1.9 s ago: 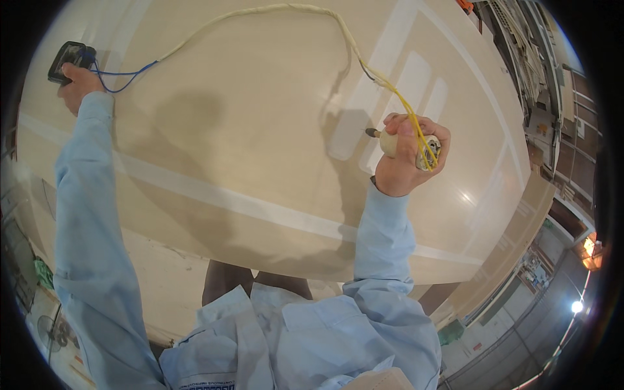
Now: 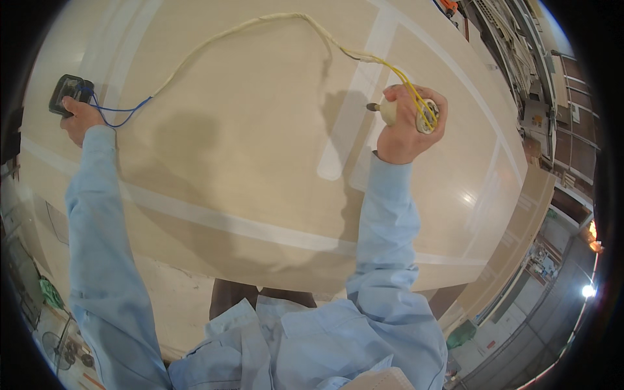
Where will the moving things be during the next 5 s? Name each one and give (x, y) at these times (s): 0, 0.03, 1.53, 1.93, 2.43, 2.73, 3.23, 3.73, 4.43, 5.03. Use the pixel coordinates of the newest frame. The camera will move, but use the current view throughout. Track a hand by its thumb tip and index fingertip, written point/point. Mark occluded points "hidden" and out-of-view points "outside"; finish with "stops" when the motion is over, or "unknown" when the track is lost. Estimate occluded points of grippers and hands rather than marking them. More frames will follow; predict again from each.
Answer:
cream rotary grinder with yellow cable: (403, 112) (399, 111) (394, 73) (402, 73) (401, 59) (408, 58) (402, 45) (421, 45) (404, 33) (417, 32)
right hand: (392, 90)/(407, 91) (393, 89)/(407, 91) (384, 49)/(399, 53) (394, 52)/(408, 55) (388, 35)/(403, 40) (399, 37)/(411, 41) (390, 23)/(404, 28) (410, 21)/(424, 29) (394, 12)/(408, 17) (406, 10)/(420, 17)

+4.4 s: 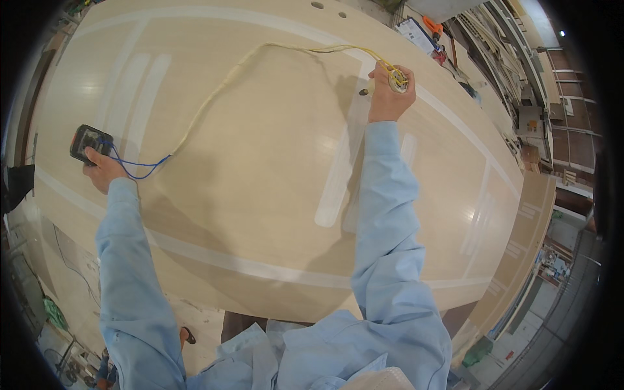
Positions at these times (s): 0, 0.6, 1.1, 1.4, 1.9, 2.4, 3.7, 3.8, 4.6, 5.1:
black battery pack: (92, 145) (92, 146) (92, 146) (92, 145) (92, 146) (93, 145) (93, 145) (94, 145) (97, 139) (88, 174)
cream rotary grinder with yellow cable: (387, 84) (399, 81) (406, 72) (407, 74) (410, 71) (396, 67) (411, 53) (414, 50) (482, 114) (414, 353)
left hand: (88, 147)/(91, 163) (87, 147)/(92, 160) (88, 148)/(92, 163) (88, 147)/(92, 162) (89, 147)/(92, 162) (89, 147)/(93, 161) (90, 146)/(93, 161) (90, 146)/(93, 161) (96, 139)/(98, 156) (81, 179)/(85, 174)
right hand: (376, 64)/(389, 68) (388, 60)/(401, 65) (397, 52)/(409, 60) (399, 54)/(409, 61) (400, 51)/(412, 56) (386, 46)/(397, 51) (402, 35)/(414, 39) (402, 34)/(414, 36) (478, 93)/(491, 98) (429, 355)/(428, 356)

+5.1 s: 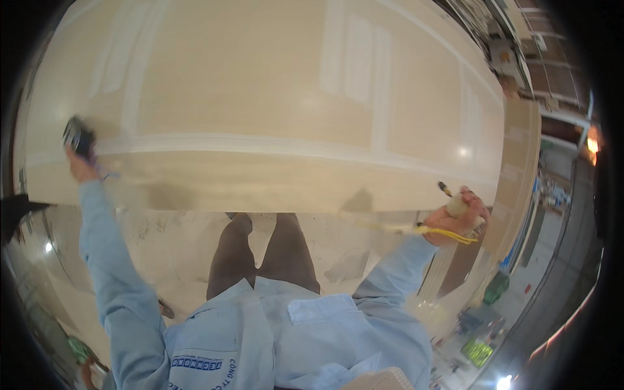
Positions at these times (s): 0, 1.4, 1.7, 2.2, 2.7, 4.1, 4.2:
black battery pack: (79, 138) (71, 160) stops
cream rotary grinder with yellow cable: (462, 208) (332, 148) (318, 139) (310, 145) (310, 142) (297, 132) (295, 128)
left hand: (72, 143)/(75, 142) (64, 167)/(70, 172) (65, 167)/(72, 172) (64, 166)/(70, 171) stops
right hand: (478, 202)/(477, 208) (325, 130)/(338, 134) (308, 125)/(321, 123) (297, 130)/(311, 130) (296, 129)/(309, 127) (280, 119)/(293, 115) (278, 114)/(292, 110)

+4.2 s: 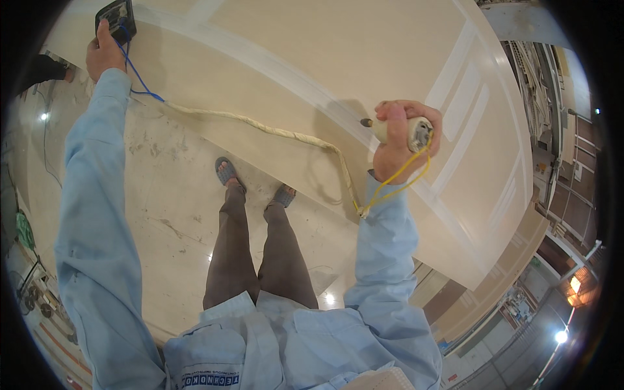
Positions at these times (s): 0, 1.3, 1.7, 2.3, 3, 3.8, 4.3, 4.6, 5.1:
black battery pack: (116, 21) (121, 23) (123, 27) (129, 29) (130, 27) (132, 28) (133, 27) stops
cream rotary grinder with yellow cable: (400, 131) (380, 109) (363, 100) (374, 90) (343, 65) (331, 52) (329, 45) (325, 45) (303, 45)
left hand: (106, 22)/(104, 36) (107, 21)/(105, 34) (107, 19)/(104, 33) (106, 20)/(110, 30) (107, 18)/(113, 27) stops
right hand: (392, 106)/(407, 112) (370, 84)/(387, 88) (347, 78)/(367, 81) (360, 64)/(379, 67) (326, 42)/(344, 43) (315, 28)/(336, 29) (313, 20)/(334, 23) (303, 25)/(322, 25) (280, 28)/(300, 24)

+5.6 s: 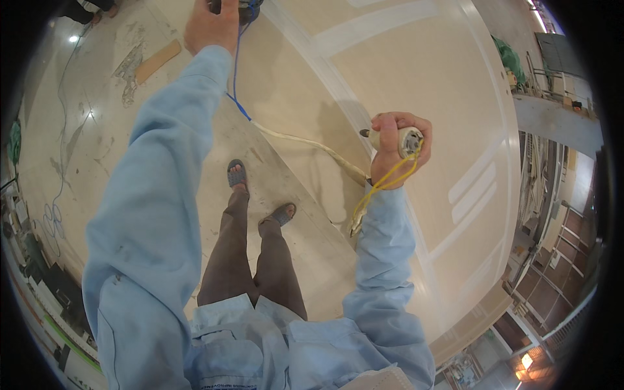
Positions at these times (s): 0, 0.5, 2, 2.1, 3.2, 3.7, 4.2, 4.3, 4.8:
black battery pack: (241, 9) (243, 6) (242, 4) (243, 3) outside outside outside outside outside
cream rotary grinder with yellow cable: (394, 138) (393, 122) (396, 100) (393, 99) (367, 64) (356, 55) (356, 59) (383, 74) (396, 103)
right hand: (386, 115)/(400, 121) (386, 97)/(400, 104) (387, 75)/(401, 81) (382, 73)/(397, 79) (353, 38)/(368, 44) (343, 31)/(359, 35) (343, 36)/(359, 38) (371, 51)/(385, 54) (390, 83)/(404, 90)

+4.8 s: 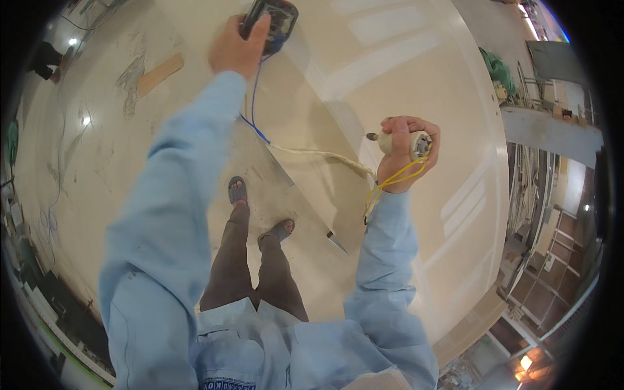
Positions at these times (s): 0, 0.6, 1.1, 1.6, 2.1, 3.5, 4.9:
black battery pack: (271, 23) (241, 1) (249, 1) (248, 4) (248, 2) (240, 4) (236, 5)
cream rotary grinder with yellow cable: (402, 142) (386, 130) (372, 104) (377, 97) (381, 92) (389, 79) (421, 71)
left hand: (267, 18)/(245, 20) outside outside outside outside outside/(222, 1) outside/(221, 1)
right hand: (398, 125)/(409, 131) (384, 106)/(397, 114) (365, 81)/(379, 88) (369, 76)/(384, 84) (372, 70)/(386, 76) (386, 59)/(396, 65) (414, 50)/(422, 58)

